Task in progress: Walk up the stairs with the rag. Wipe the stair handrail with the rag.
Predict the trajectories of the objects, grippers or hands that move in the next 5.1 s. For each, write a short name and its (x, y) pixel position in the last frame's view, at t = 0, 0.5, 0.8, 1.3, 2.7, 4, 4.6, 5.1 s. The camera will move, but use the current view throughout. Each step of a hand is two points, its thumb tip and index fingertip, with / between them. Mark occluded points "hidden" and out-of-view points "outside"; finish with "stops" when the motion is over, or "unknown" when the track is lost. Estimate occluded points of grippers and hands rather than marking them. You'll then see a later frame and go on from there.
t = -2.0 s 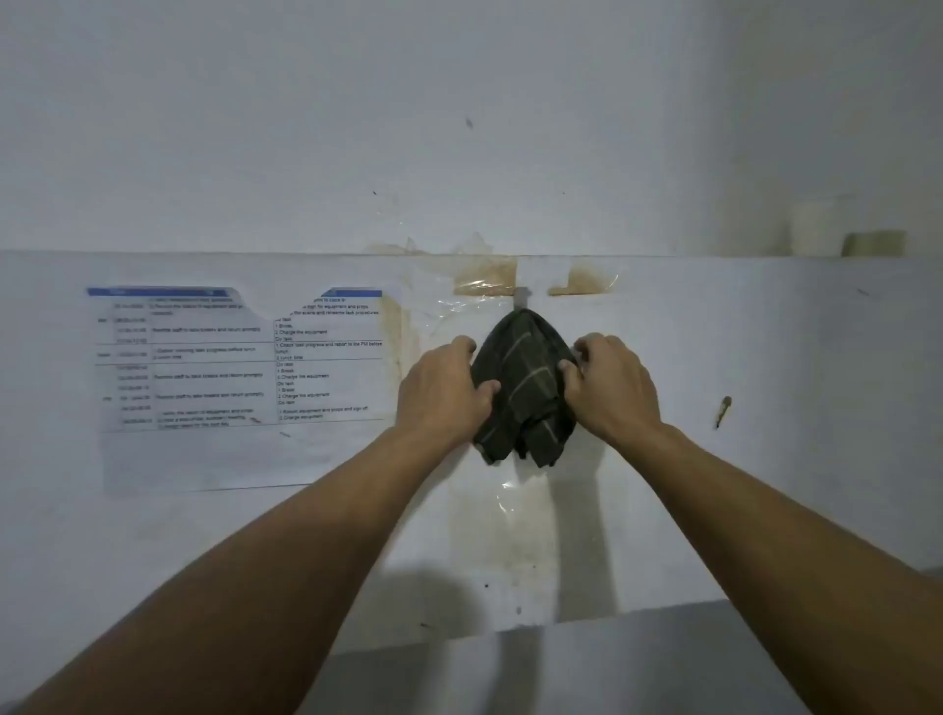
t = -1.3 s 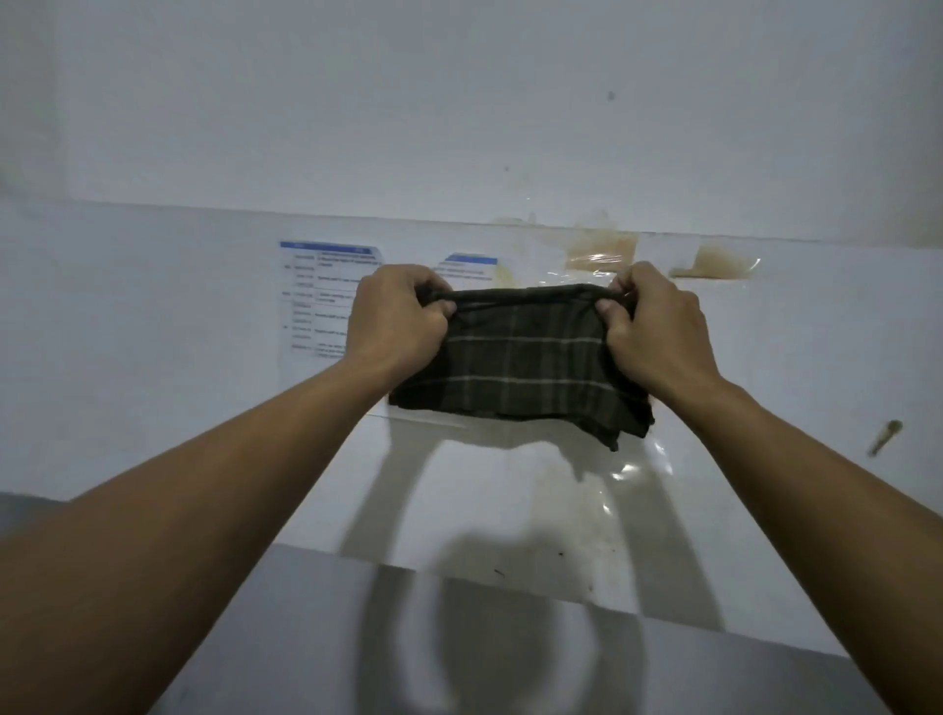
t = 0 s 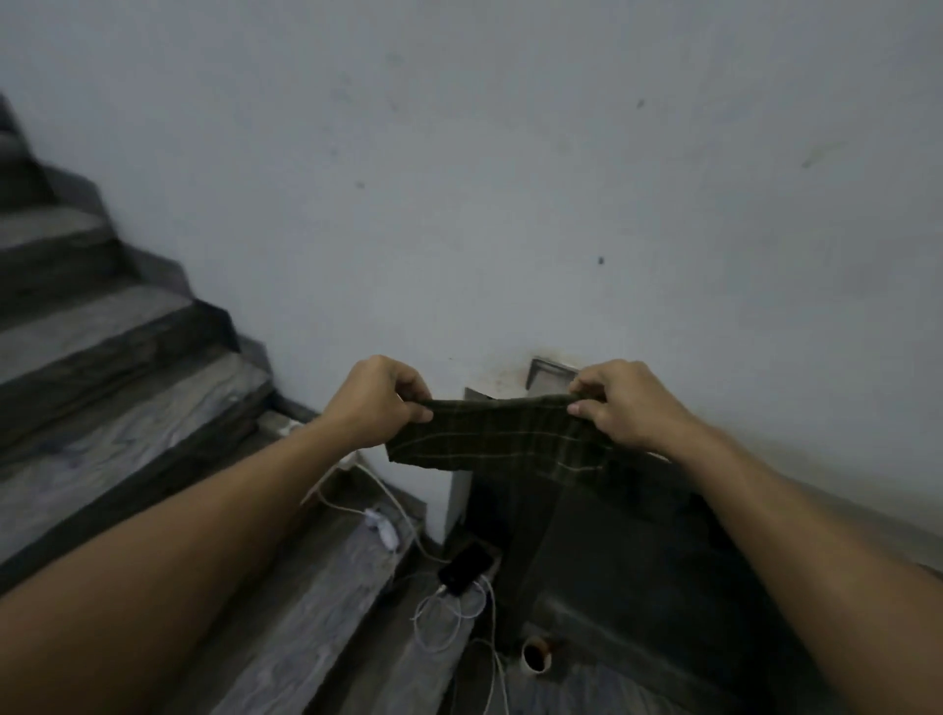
dark green plaid rag: (500, 433) (219, 404) outside outside hidden hidden hidden hidden
left hand: (428, 415)/(428, 410) (112, 417)/(103, 414) outside outside unknown
right hand: (566, 407)/(563, 408) (278, 339)/(279, 336) (24, 265)/(35, 280) outside unknown

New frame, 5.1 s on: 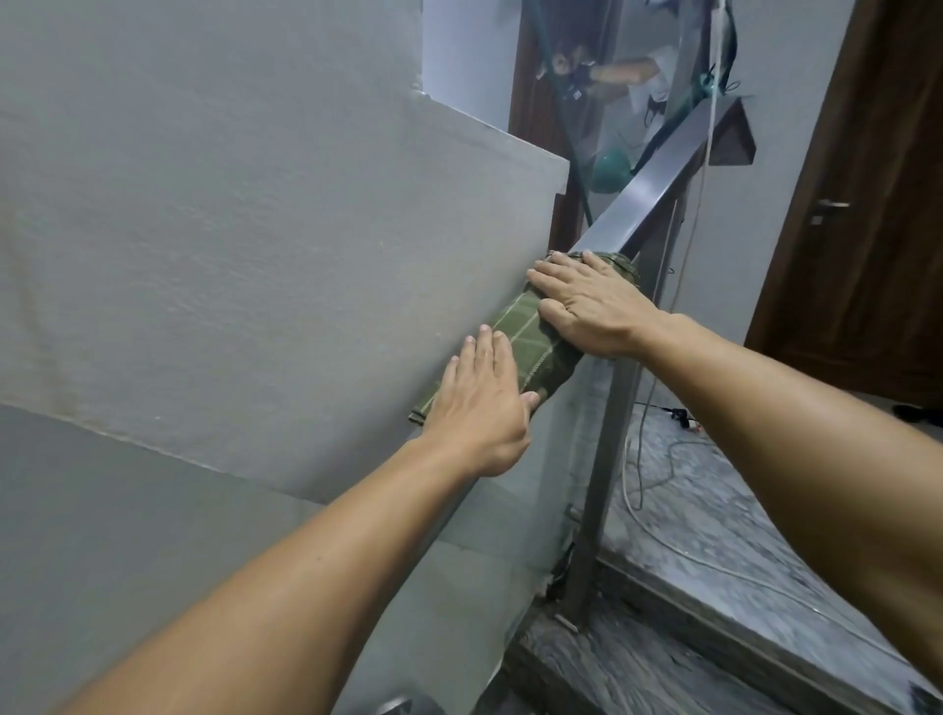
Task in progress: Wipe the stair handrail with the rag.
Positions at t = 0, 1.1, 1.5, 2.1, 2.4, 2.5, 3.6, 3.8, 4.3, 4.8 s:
dark green plaid rag: (530, 342) outside outside hidden hidden hidden hidden hidden hidden hidden
left hand: (531, 388)/(495, 328) outside unknown
right hand: (543, 299)/(530, 270) outside unknown

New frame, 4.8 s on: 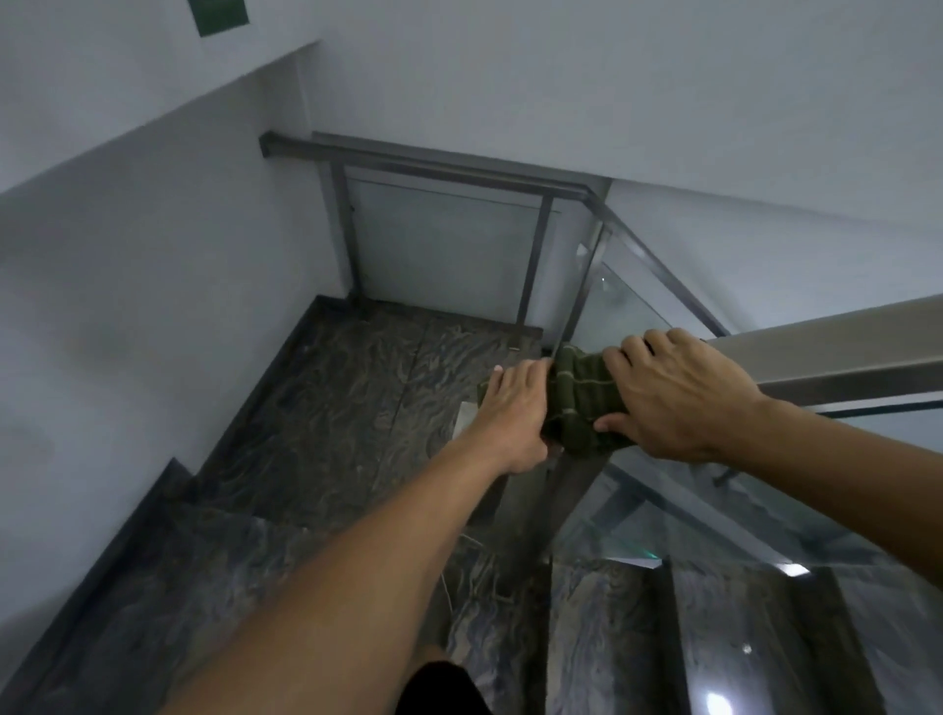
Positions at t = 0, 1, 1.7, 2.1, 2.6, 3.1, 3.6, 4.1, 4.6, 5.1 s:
dark green plaid rag: (578, 398) (520, 407) (483, 418) (474, 442) (457, 459) (475, 438) (489, 413) (526, 424) (567, 434) (565, 433)
left hand: (545, 441)/(550, 359) (493, 396)/(532, 373) (474, 429)/(504, 430) (472, 426)/(494, 442) (465, 431)/(475, 436) (484, 420)/(504, 433) (513, 417)/(528, 438) (547, 429)/(569, 448) (591, 441)/(605, 459) (585, 434)/(602, 454)
right hand: (584, 420)/(607, 363) (546, 428)/(553, 367) (473, 432)/(495, 410) (454, 473)/(477, 453) (431, 471)/(464, 494) (450, 441)/(473, 463) (458, 381)/(480, 416) (494, 400)/(518, 419) (531, 413)/(563, 428) (525, 412)/(555, 425)

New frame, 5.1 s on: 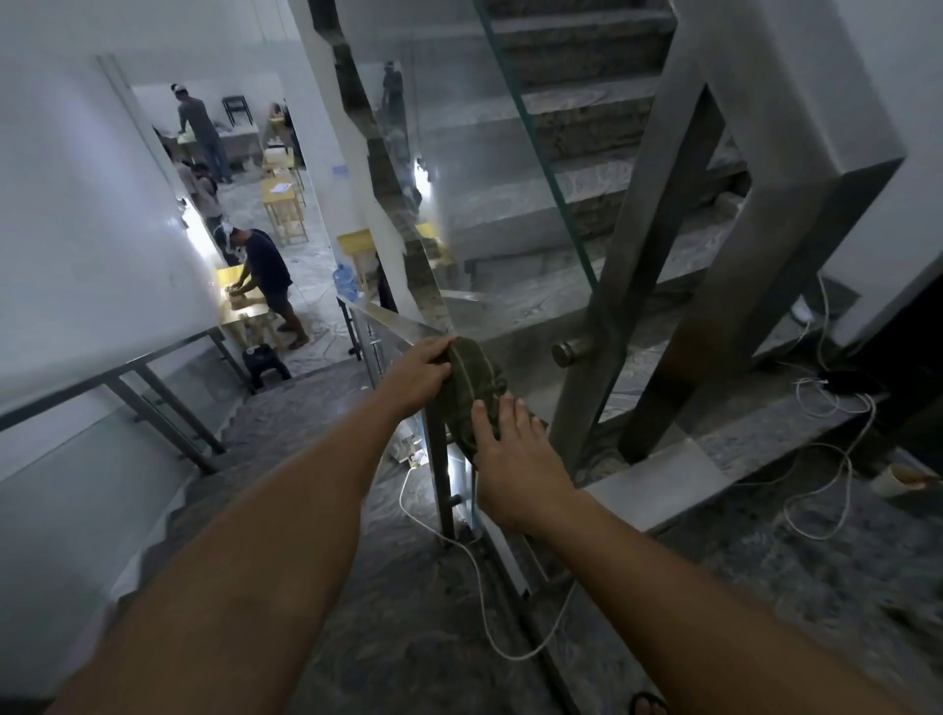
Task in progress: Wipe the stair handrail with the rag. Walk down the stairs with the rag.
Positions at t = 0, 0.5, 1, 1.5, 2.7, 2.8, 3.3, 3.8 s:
dark green plaid rag: (473, 386) (528, 505) (637, 637) outside outside outside outside outside
left hand: (453, 367)/(465, 346) (506, 484)/(514, 439) (588, 601)/(584, 589) (934, 691)/(873, 659) outside outside outside outside
right hand: (475, 458)/(479, 392) (544, 630)/(547, 574) outside/(679, 647) outside outside outside outside outside

